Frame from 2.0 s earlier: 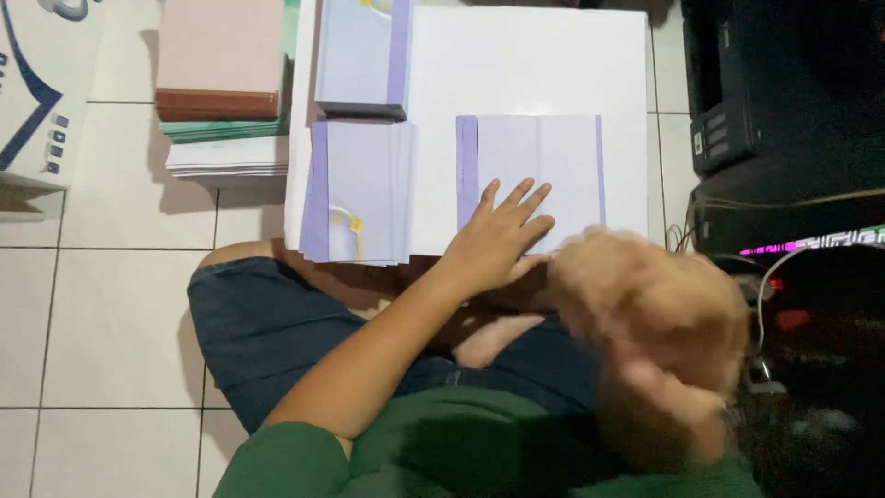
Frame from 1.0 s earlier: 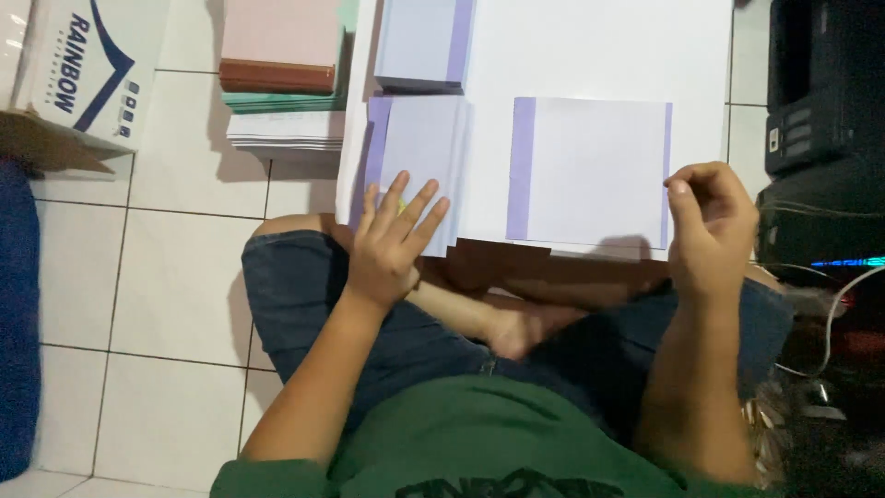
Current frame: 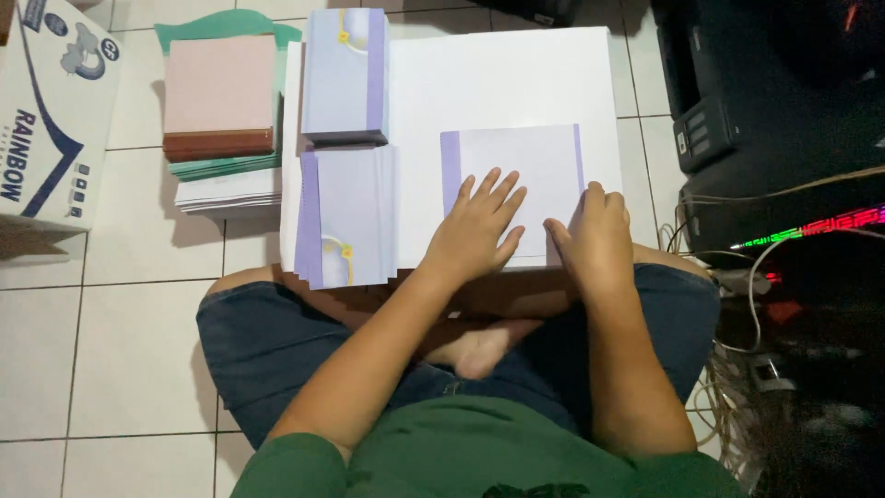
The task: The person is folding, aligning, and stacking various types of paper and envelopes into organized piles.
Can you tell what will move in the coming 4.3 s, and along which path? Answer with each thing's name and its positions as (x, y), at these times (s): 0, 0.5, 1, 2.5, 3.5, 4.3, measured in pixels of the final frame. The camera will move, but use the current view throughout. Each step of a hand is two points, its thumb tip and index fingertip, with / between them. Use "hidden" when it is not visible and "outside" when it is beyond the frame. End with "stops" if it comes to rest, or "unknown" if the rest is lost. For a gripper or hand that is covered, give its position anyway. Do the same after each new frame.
lavender card sheet with purple borders: (513, 192) (510, 195) (509, 194) (458, 205) (469, 208) (474, 211)
left hand: (522, 228)/(523, 190) (530, 261)/(518, 193) (531, 251)/(518, 199) (497, 210)/(490, 169) (492, 212)/(485, 171) (509, 167)/(521, 129)
right hand: (551, 218)/(588, 199) (571, 196)/(588, 192) (584, 187)/(582, 164) (508, 218)/(507, 177) (505, 188)/(509, 147) (506, 240)/(513, 196)

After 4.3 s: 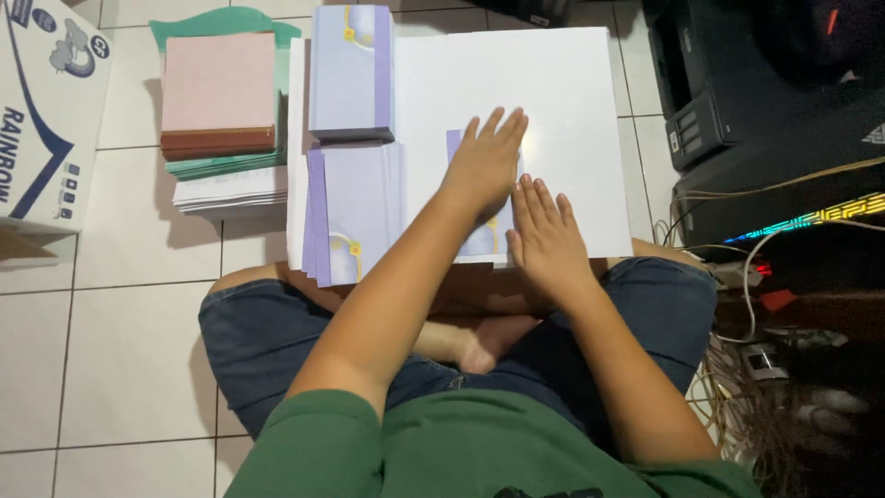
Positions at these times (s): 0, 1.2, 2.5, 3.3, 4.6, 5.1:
lavender card sheet with purple borders: (484, 195) (488, 168) (347, 201) (318, 200) hidden hidden
thin stack of folded lavender cards: (354, 216) (354, 216) (335, 202) (306, 203) (465, 172) (469, 190)
left hand: (514, 157)/(527, 120) (481, 223)/(492, 202) (325, 197)/(311, 192) (294, 207)/(275, 191) (412, 198)/(400, 153) (424, 215)/(422, 191)
right hand: (510, 229)/(517, 186) (557, 189)/(548, 171) (356, 218)/(383, 175) (352, 242)/(356, 201) (518, 182)/(561, 123) (521, 200)/(527, 182)

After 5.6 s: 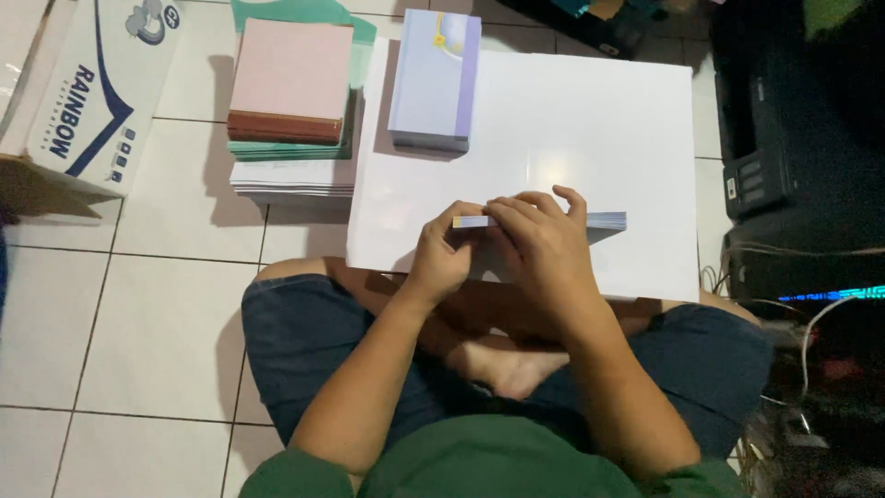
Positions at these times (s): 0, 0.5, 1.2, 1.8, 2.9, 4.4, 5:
left hand: (476, 241)/(488, 225) (488, 226)/(480, 206) (486, 223)/(481, 217) (474, 226)/(478, 216) (481, 237)/(481, 217) (475, 220)/(476, 211) (482, 222)/(478, 212)
right hand: (487, 229)/(485, 209) (489, 223)/(486, 217) (512, 220)/(504, 213) (609, 213)/(602, 208) (593, 226)/(582, 201) (618, 208)/(611, 200) (600, 222)/(606, 172)

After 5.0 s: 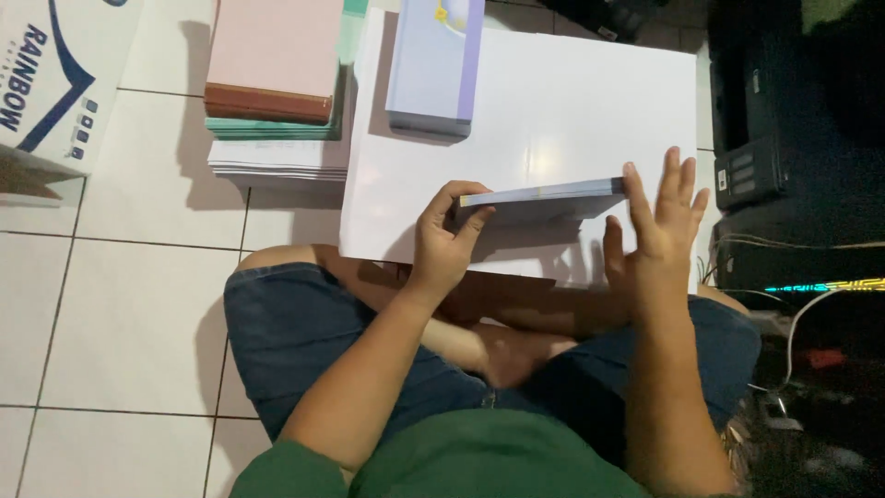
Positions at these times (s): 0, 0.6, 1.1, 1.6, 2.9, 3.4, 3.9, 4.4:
thin stack of folded lavender cards: (543, 198) (540, 182) (478, 48) (446, 47) (450, 52) (426, 49) (408, 52) hidden
thick stack of folded lavender cards: (434, 61) (434, 61) (434, 61) (434, 61) (434, 61) (413, 68) (393, 66) (406, 62)
left hand: (494, 210)/(490, 199) (446, 192)/(443, 195) (367, 62)/(353, 35) (418, 106)/(391, 70) (414, 100)/(402, 68) (349, 76)/(373, 77) (380, 74)/(364, 73) (393, 92)/(365, 55)
right hand: (613, 215)/(626, 163) (583, 227)/(601, 187) (507, 58)/(507, 20) (478, 72)/(487, 43) (492, 66)/(494, 76) (463, 69)/(456, 69) (446, 76)/(431, 66) (453, 84)/(444, 69)

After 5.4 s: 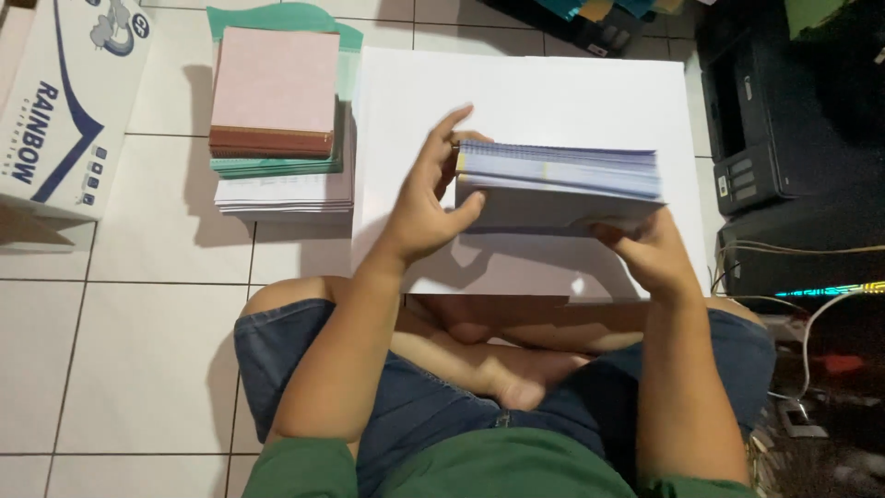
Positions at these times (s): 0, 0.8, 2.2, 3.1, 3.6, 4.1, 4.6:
thick stack of folded lavender cards: (557, 185) (555, 205) (554, 200) (570, 200) (582, 200) (518, 228) (510, 212)
left hand: (484, 201)/(468, 109) (491, 230)/(485, 185) (507, 210)/(498, 176) (560, 245)/(532, 197) (564, 252)/(534, 206) (495, 217)/(504, 207) (488, 198)/(505, 198)
right hand: (591, 241)/(609, 192) (593, 244)/(618, 185) (584, 231)/(600, 197) (598, 255)/(623, 198) (600, 264)/(662, 184) (564, 262)/(585, 207) (532, 242)/(562, 170)

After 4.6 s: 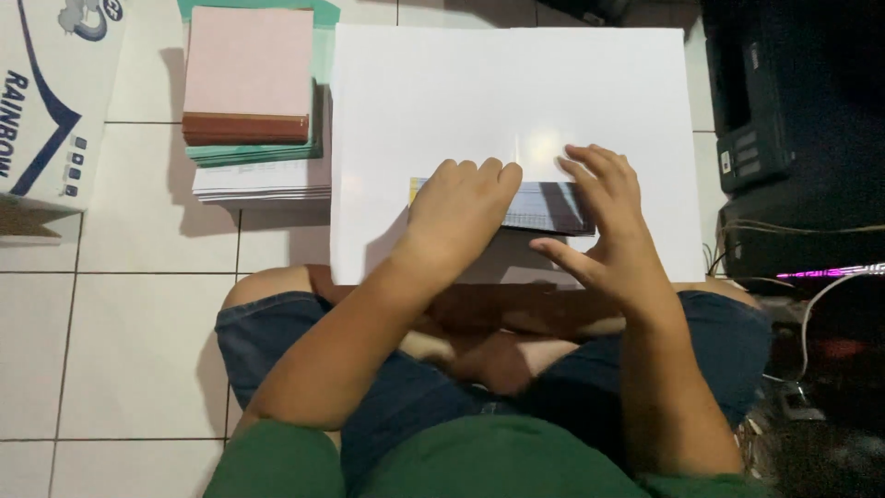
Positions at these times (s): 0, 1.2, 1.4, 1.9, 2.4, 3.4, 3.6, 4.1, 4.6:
thick stack of folded lavender cards: (503, 206) (505, 202) (506, 202) (504, 202) (554, 186) (570, 198) (576, 194) (552, 183) (243, 181)
left hand: (481, 191)/(497, 191) (511, 229)/(489, 198) (508, 230)/(487, 197) (470, 216)/(486, 174) (543, 233)/(516, 188) (537, 232)/(519, 189) (512, 248)/(517, 193) (513, 254)/(490, 194) (252, 255)/(191, 221)
right hand: (526, 238)/(557, 160) (559, 224)/(558, 185) (573, 223)/(558, 186) (566, 237)/(612, 158) (552, 241)/(561, 207) (560, 243)/(559, 236) (567, 242)/(573, 231) (559, 252)/(571, 202) (306, 245)/(301, 175)

